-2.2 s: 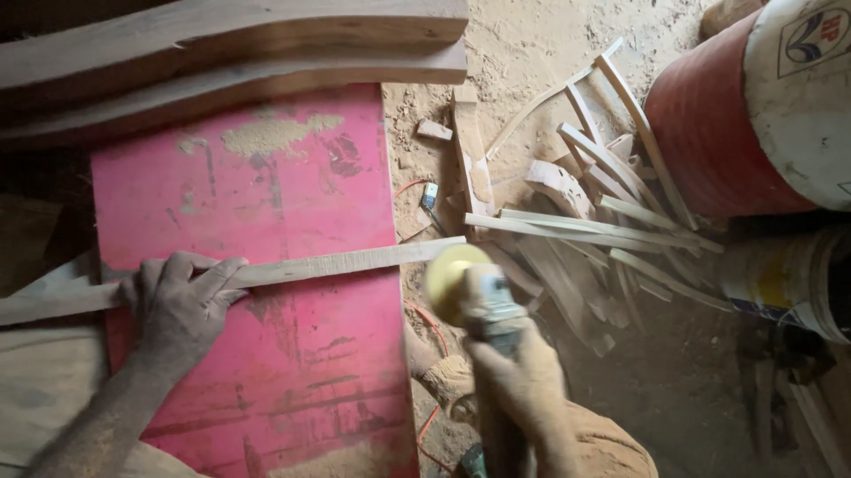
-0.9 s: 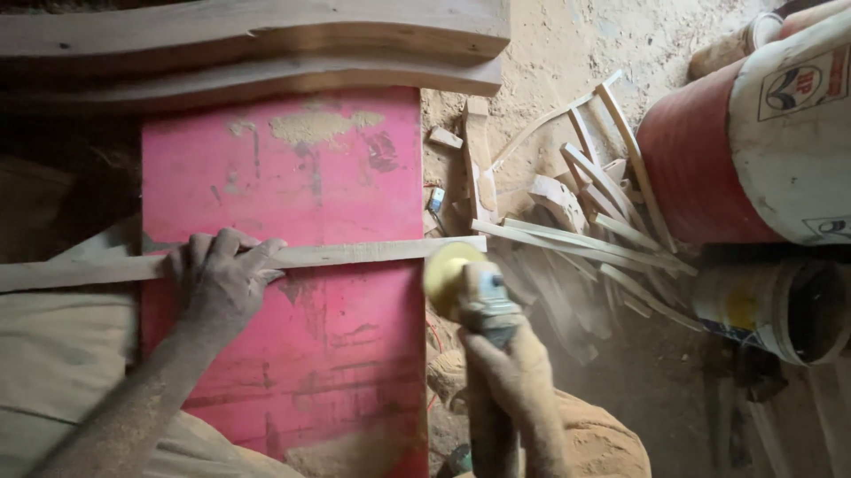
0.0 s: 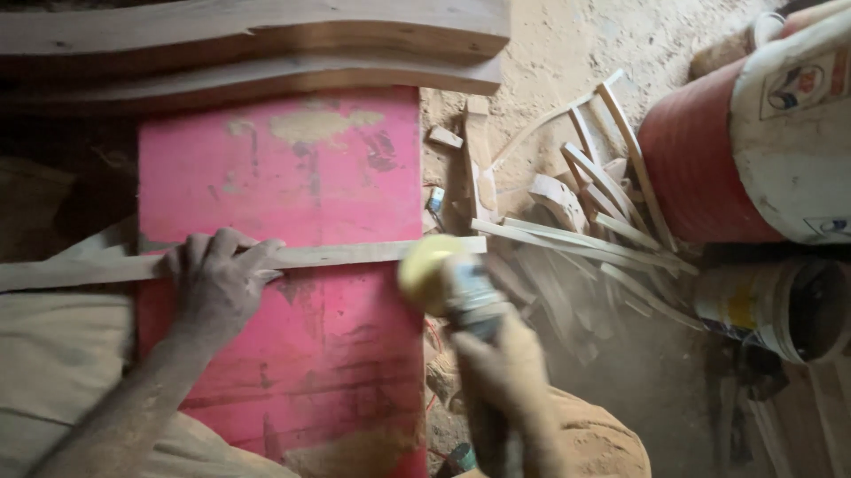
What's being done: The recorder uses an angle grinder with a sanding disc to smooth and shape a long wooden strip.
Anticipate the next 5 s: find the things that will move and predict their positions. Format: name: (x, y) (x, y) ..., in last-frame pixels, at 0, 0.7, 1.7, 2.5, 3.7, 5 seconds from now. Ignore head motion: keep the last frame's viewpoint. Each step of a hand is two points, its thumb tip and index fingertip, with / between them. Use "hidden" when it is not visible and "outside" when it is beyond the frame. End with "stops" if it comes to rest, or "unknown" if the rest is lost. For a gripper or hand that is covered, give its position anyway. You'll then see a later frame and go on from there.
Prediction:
angle grinder with yellow sanding disc: (475, 311) (534, 317) (491, 315) (516, 302) (536, 312) (368, 330)
long curved wooden strip: (246, 260) (253, 261) (239, 264) (256, 262) (259, 258) (229, 271)
left hand: (268, 275)/(279, 246) (278, 280)/(279, 246) (264, 276)/(269, 248) (255, 274)/(268, 249) (217, 292)/(225, 234) (145, 286)/(191, 260)
right hand: (462, 330)/(482, 307) (523, 325)/(527, 320) (465, 329)/(488, 315) (497, 321)/(510, 307) (518, 324)/(529, 320) (348, 361)/(399, 323)

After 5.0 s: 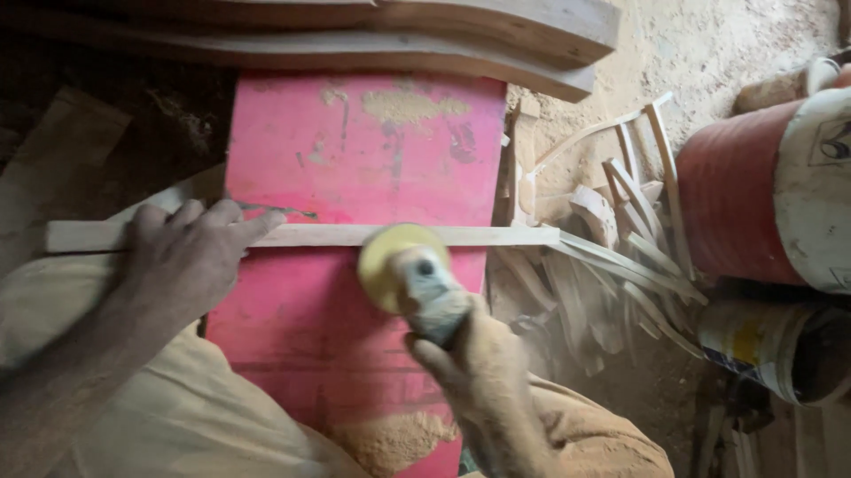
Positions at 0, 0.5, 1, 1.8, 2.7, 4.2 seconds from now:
angle grinder with yellow sanding disc: (440, 313) (531, 309) (543, 306) (310, 248) (277, 244) (436, 276)
long curved wooden strip: (306, 235) (308, 233) (326, 214) (328, 212) (334, 208) (319, 218)
left hand: (230, 238)/(273, 219) (234, 241)/(276, 219) (130, 200)/(80, 174) outside/(102, 161) outside/(94, 166) (62, 209)/(66, 168)
right hand: (421, 339)/(468, 311) (507, 330)/(537, 308) (522, 322)/(532, 302) (282, 290)/(316, 222) (251, 290)/(277, 213) (405, 309)/(462, 278)

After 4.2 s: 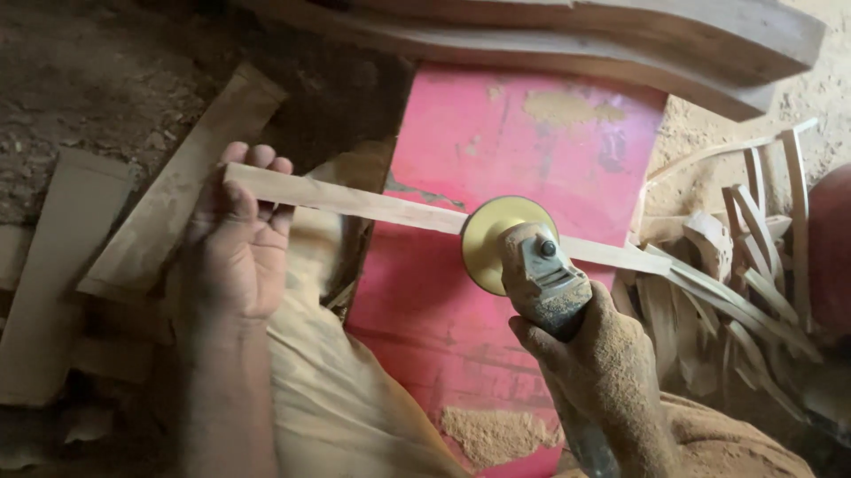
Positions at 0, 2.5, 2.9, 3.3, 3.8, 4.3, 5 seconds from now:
angle grinder with yellow sanding disc: (549, 295) (736, 352) (693, 343) (514, 289) (431, 254) (535, 269) (642, 325)
long curved wooden strip: (445, 222) hidden (454, 169) (535, 208) (500, 188) (428, 171) (441, 183)
right hand: (515, 324)/(575, 301) (716, 354)/(715, 348) (667, 371)/(687, 323) (481, 339)/(512, 247) (392, 317)/(420, 219) (499, 304)/(532, 262) (621, 342)/(641, 327)

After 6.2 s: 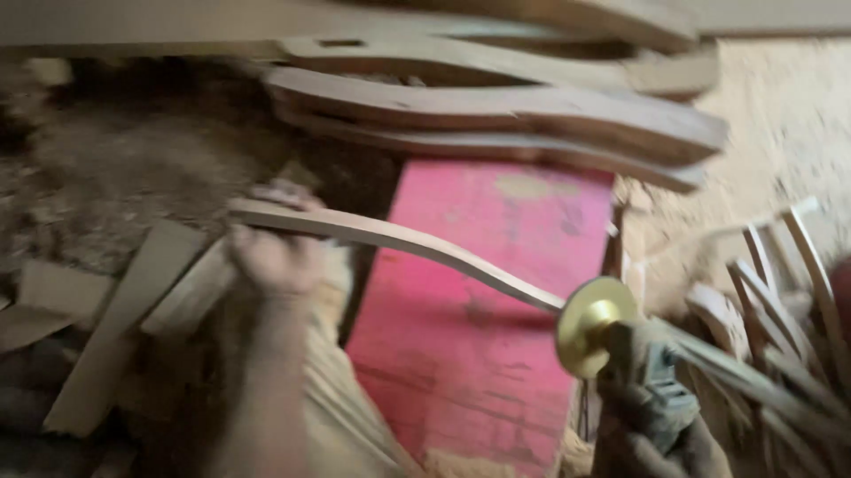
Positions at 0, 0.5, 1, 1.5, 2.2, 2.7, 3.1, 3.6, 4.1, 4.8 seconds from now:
angle grinder with yellow sanding disc: (652, 396) (436, 337) (441, 331) (519, 354) (595, 384) (692, 416) (704, 428) hidden hidden (473, 331)
long curved wooden strip: (412, 242) (437, 252) (419, 254) (418, 241) (392, 250) (417, 247) (438, 244) (401, 226) (365, 213) (356, 224)
left hand: (227, 204)/(259, 204) (237, 199)/(294, 204) (222, 204)/(283, 203) (287, 210)/(261, 196) (237, 211)/(233, 213) unknown
right hand: (626, 437)/(629, 392) (404, 403)/(435, 300) (413, 386)/(433, 294) (490, 387)/(508, 349) (574, 399)/(596, 387) (667, 422)/(677, 429) (676, 436)/(691, 428) unknown

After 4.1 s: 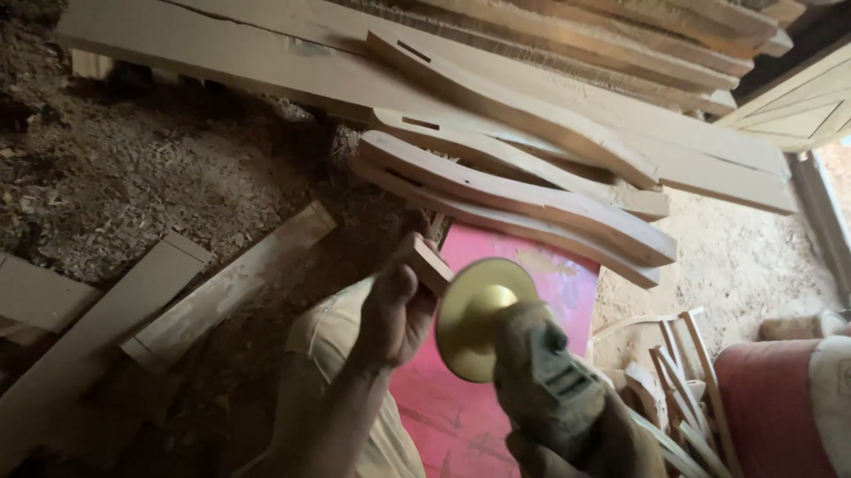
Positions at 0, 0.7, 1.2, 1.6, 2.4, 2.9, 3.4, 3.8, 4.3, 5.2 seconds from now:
angle grinder with yellow sanding disc: hidden (538, 394) (554, 407) (574, 415) (637, 449) (633, 461) (567, 422) (479, 370) (513, 387) (600, 417)
long curved wooden strip: (443, 281) (446, 293) (477, 317) (468, 321) (431, 315) (450, 320) (458, 306) (510, 334) (515, 323) (445, 326)
left hand: (401, 269)/(419, 240) (387, 279)/(411, 246) (345, 255)/(357, 224) (333, 247)/(335, 219) (331, 244)/(324, 225) (313, 226)/(333, 227) (371, 247)/(386, 250) (382, 258)/(400, 265) (367, 249)/(382, 261) (310, 249)/(312, 276)

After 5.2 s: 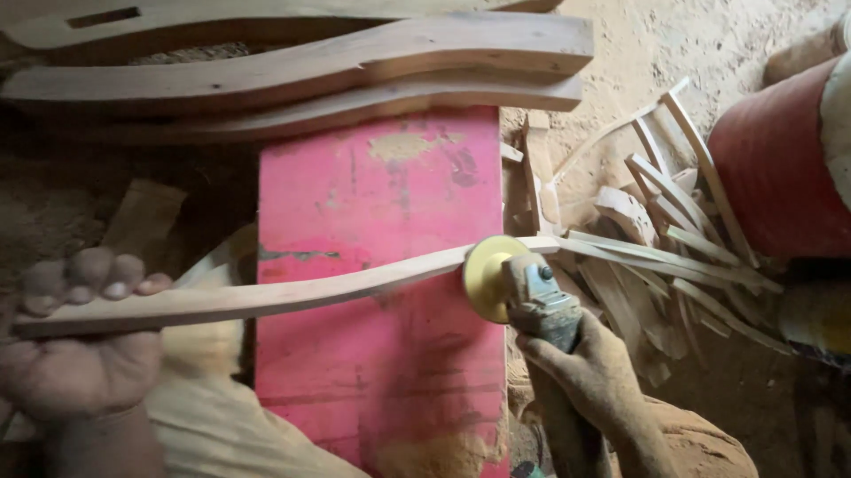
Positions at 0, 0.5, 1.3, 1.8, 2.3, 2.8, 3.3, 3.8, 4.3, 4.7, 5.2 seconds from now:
angle grinder with yellow sanding disc: (543, 313) (618, 311) (541, 346) (464, 319) (519, 307) (673, 309) (534, 334) (446, 278) (441, 274) (642, 265) (583, 310)
long curved wooden strip: (319, 291) (333, 293) (363, 270) (356, 265) (363, 268) (382, 267) (362, 218) (347, 218) (344, 212) (377, 217) (341, 184)
left hand: (29, 309)/(59, 338) (56, 279)/(72, 299) (171, 259)/(157, 239) (194, 273)/(189, 263) (201, 271)/(195, 263) (207, 277)/(195, 263) (202, 247)/(218, 275) (225, 284)/(230, 253) (218, 281)/(227, 250) (231, 278)/(234, 245) outside/(385, 437)
right hand: (525, 341)/(548, 321) (603, 325)/(606, 325) (527, 374)/(549, 347) (442, 350)/(485, 318) (496, 333)/(531, 308) (646, 316)/(657, 315) (518, 362)/(534, 330) (419, 309)/(462, 283) (414, 305)/(457, 279) (621, 282)/(632, 282) (597, 301)/(576, 281)

